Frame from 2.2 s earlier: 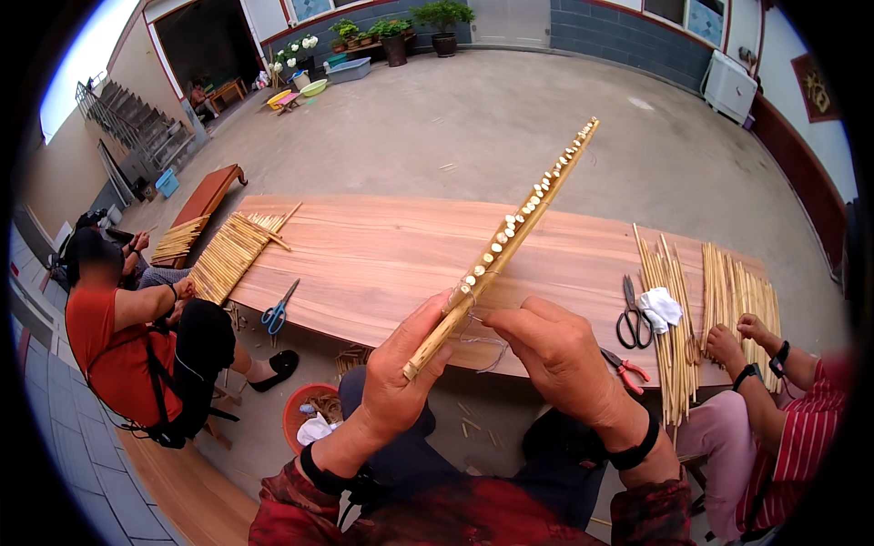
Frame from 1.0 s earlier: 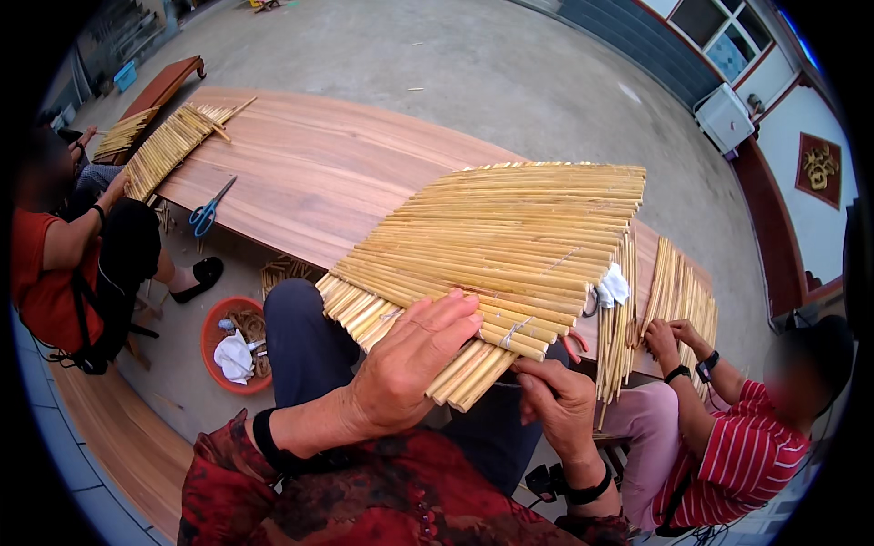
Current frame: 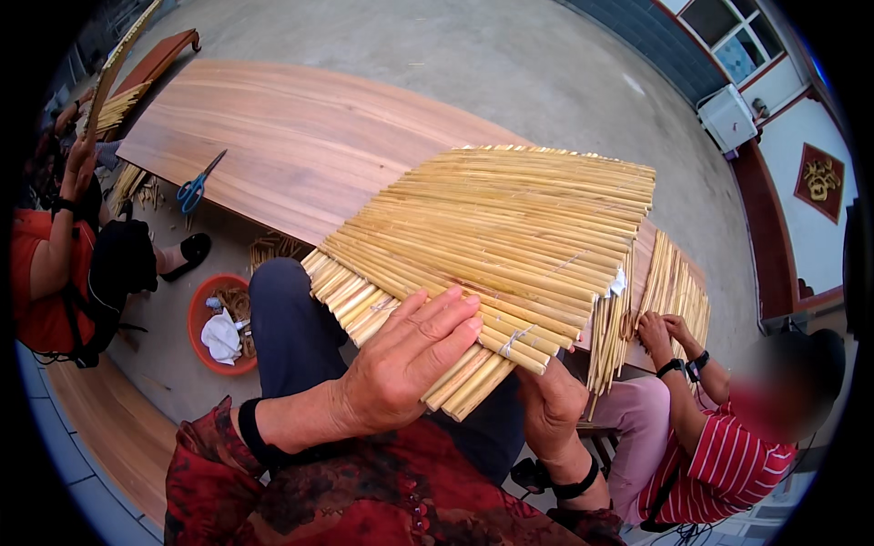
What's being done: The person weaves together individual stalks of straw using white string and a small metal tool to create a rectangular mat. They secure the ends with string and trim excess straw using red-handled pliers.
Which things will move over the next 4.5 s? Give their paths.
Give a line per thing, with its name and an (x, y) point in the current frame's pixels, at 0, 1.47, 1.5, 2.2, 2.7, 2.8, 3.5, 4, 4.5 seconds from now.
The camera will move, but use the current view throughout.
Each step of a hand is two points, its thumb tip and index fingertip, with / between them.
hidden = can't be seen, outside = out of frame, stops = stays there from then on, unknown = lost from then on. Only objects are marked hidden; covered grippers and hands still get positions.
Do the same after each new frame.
woven straw mat: (485, 253) (479, 258) (479, 257) (478, 259) (475, 259) (474, 260) (471, 257) (464, 250) (423, 238)
white string: (513, 340) (501, 353) (502, 352) (497, 358) (490, 363) (487, 366) (495, 359) hidden hidden
left hand: (444, 362)/(475, 322) (444, 376)/(459, 333) (444, 376)/(460, 333) (438, 369)/(466, 336) (441, 373)/(462, 344) (441, 375)/(460, 345) (442, 371)/(465, 343) (443, 361)/(471, 335) (391, 336)/(413, 318)
right hand: (522, 367)/(519, 348) (502, 371)/(490, 354) (500, 370)/(487, 353) (498, 376)/(483, 366) (485, 380)/(477, 362) (475, 388)/(474, 355) (485, 366)/(484, 340) (496, 353)/(486, 336) (514, 368)/(518, 365)

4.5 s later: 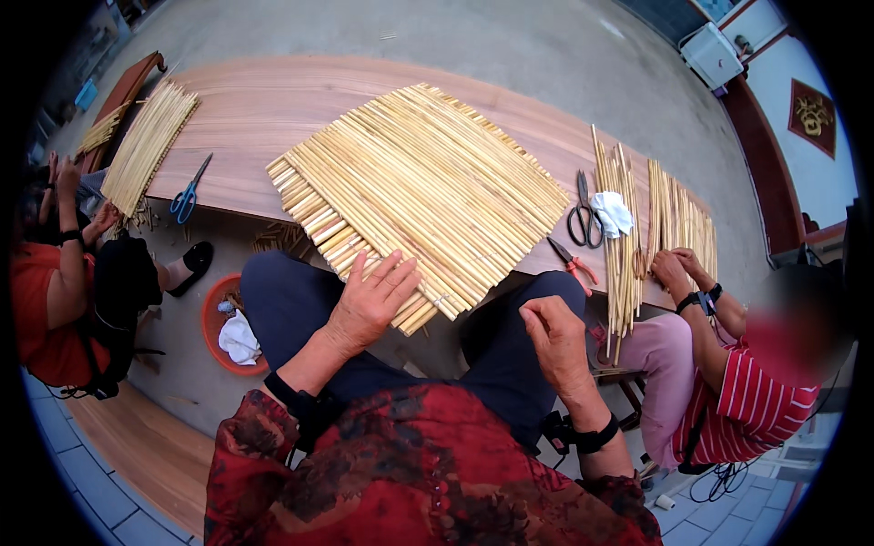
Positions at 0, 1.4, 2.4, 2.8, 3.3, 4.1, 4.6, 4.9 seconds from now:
woven straw mat: (417, 198) (424, 168) (412, 169) stops
red-handled pliers: (572, 262) (593, 256) (452, 293) (453, 286) (456, 274) (453, 265) (452, 266) (475, 235)
white string: hidden hidden hidden hidden hidden hidden (426, 257) (435, 235)
left hand: (397, 298)/(416, 276) (407, 294)/(404, 276) (460, 309)/(468, 305) (458, 303)/(470, 299) (460, 286)/(474, 293) (407, 266)/(411, 270) (408, 265)/(409, 256) (405, 264)/(407, 255)
right hand: (526, 313)/(530, 310) (610, 268)/(609, 261) (474, 302)/(476, 292) (463, 308)/(472, 286) (472, 292)/(474, 272) (471, 277)/(472, 263) (465, 279)/(467, 265) (486, 253)/(495, 239)

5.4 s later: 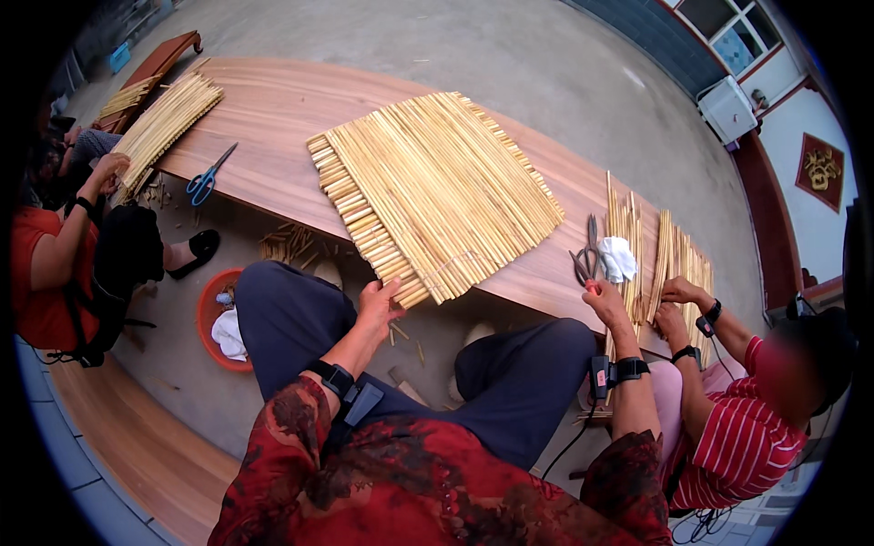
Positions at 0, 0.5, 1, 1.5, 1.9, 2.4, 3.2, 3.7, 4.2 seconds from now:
red-handled pliers: (586, 277) (584, 299) (605, 290) (659, 265) stops
white string: (456, 259) (456, 259) (455, 264) (451, 270) (457, 271) (421, 277) (425, 293) (430, 268) (472, 220)
left hand: (399, 281)/(398, 280) (395, 272)/(395, 271) (400, 280)/(401, 274) (402, 283)/(405, 276) (398, 288)/(396, 283) (404, 282)/(407, 279) (420, 306)/(422, 317) (423, 308)/(436, 276) (411, 301)/(422, 269)
right hand: (584, 295)/(587, 290) (586, 319)/(596, 312) (486, 262)/(489, 249) (481, 266)/(482, 266) (493, 274)/(498, 274) (444, 246)/(443, 246) (432, 291)/(429, 279) (460, 246)/(454, 272) (541, 154)/(529, 164)

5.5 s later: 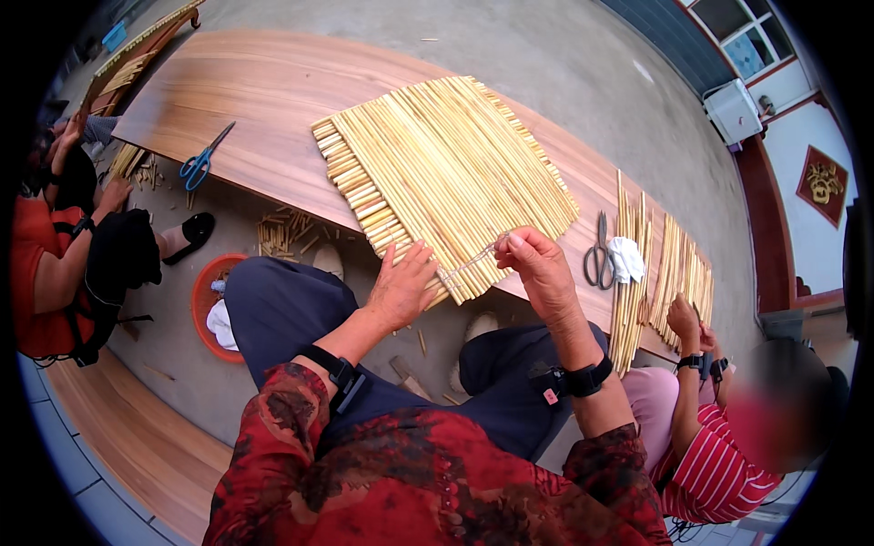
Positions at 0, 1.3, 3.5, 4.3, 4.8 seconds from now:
woven straw mat: (442, 183) (461, 179) (445, 186) (441, 187) (435, 196)
white string: (472, 261) (527, 294) hidden (501, 232) (495, 237)
left hand: (430, 293)/(436, 262) (468, 310)/(469, 305) (403, 268)/(410, 271) (410, 264)/(415, 257) (408, 263)/(412, 257)
right hand: (515, 237)/(504, 246) (568, 255)/(556, 262) (830, 168)/(829, 151) (470, 291)/(466, 286) (470, 292)/(464, 284)

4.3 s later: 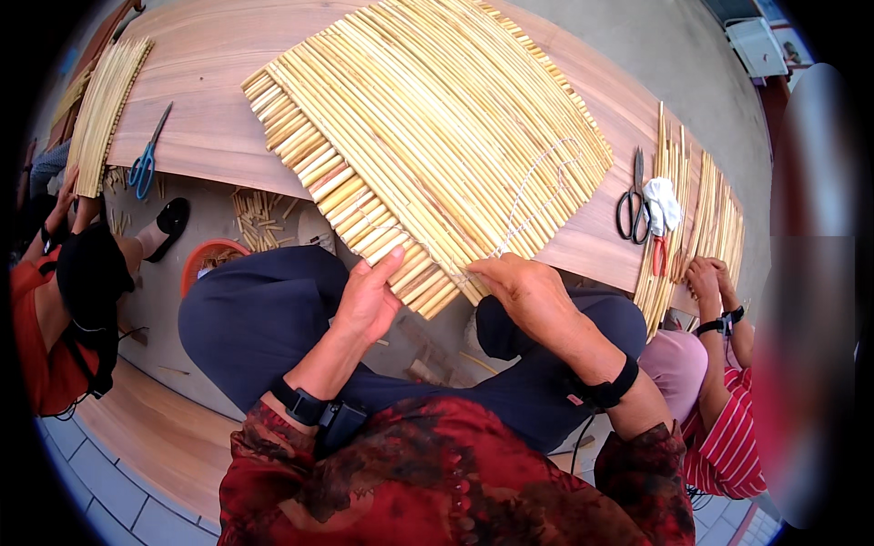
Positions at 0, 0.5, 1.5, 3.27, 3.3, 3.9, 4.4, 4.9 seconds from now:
woven straw mat: (430, 136) (425, 151) (421, 157) (409, 153) stops
right hand: (485, 279)/(479, 269) (485, 282)/(477, 268) (483, 285)/(471, 275) (485, 278)/(482, 276) (486, 280)/(483, 278) (522, 283)/(515, 274) stops

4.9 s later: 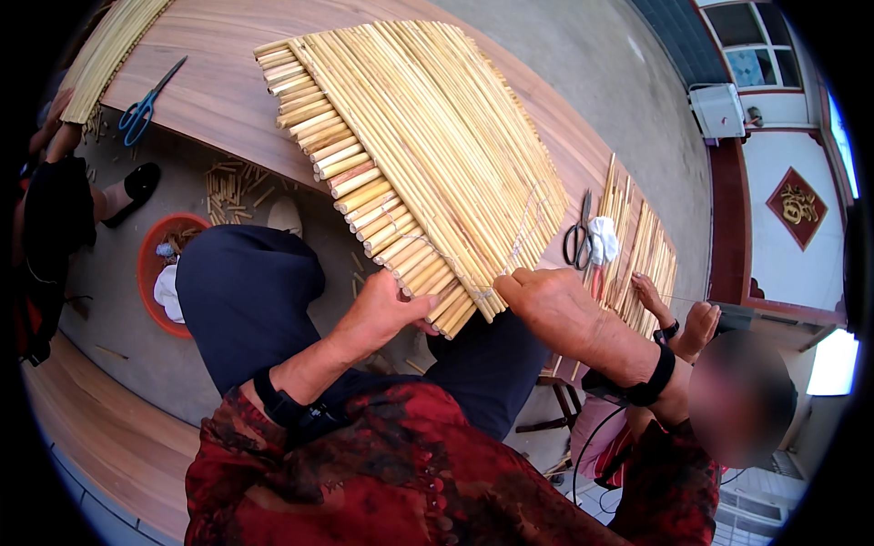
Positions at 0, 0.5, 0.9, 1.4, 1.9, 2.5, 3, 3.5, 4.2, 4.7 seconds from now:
woven straw mat: (426, 161) (423, 160) (423, 161) (419, 161) (414, 160) (435, 184) (448, 240) (599, 296) (546, 287) (555, 292)
white string: (527, 229) (521, 226) (516, 227) (513, 225) (508, 223) (661, 393) stops
left hand: (437, 297)/(439, 270) (431, 297)/(433, 271) (427, 298)/(429, 267) (428, 299)/(430, 270) (429, 295)/(432, 271) (437, 289)/(445, 259) (447, 309)/(457, 296) (411, 349)/(421, 331) (425, 330)/(433, 311) (470, 339)/(489, 326)
right hand: (520, 301)/(515, 293) (509, 300)/(506, 291) (504, 301)/(500, 293) (504, 300)/(501, 292) (479, 292)/(476, 280) (544, 293)/(549, 255) (500, 308)/(510, 294) (629, 333)/(648, 319) (626, 333)/(632, 312) (624, 346)/(635, 324)

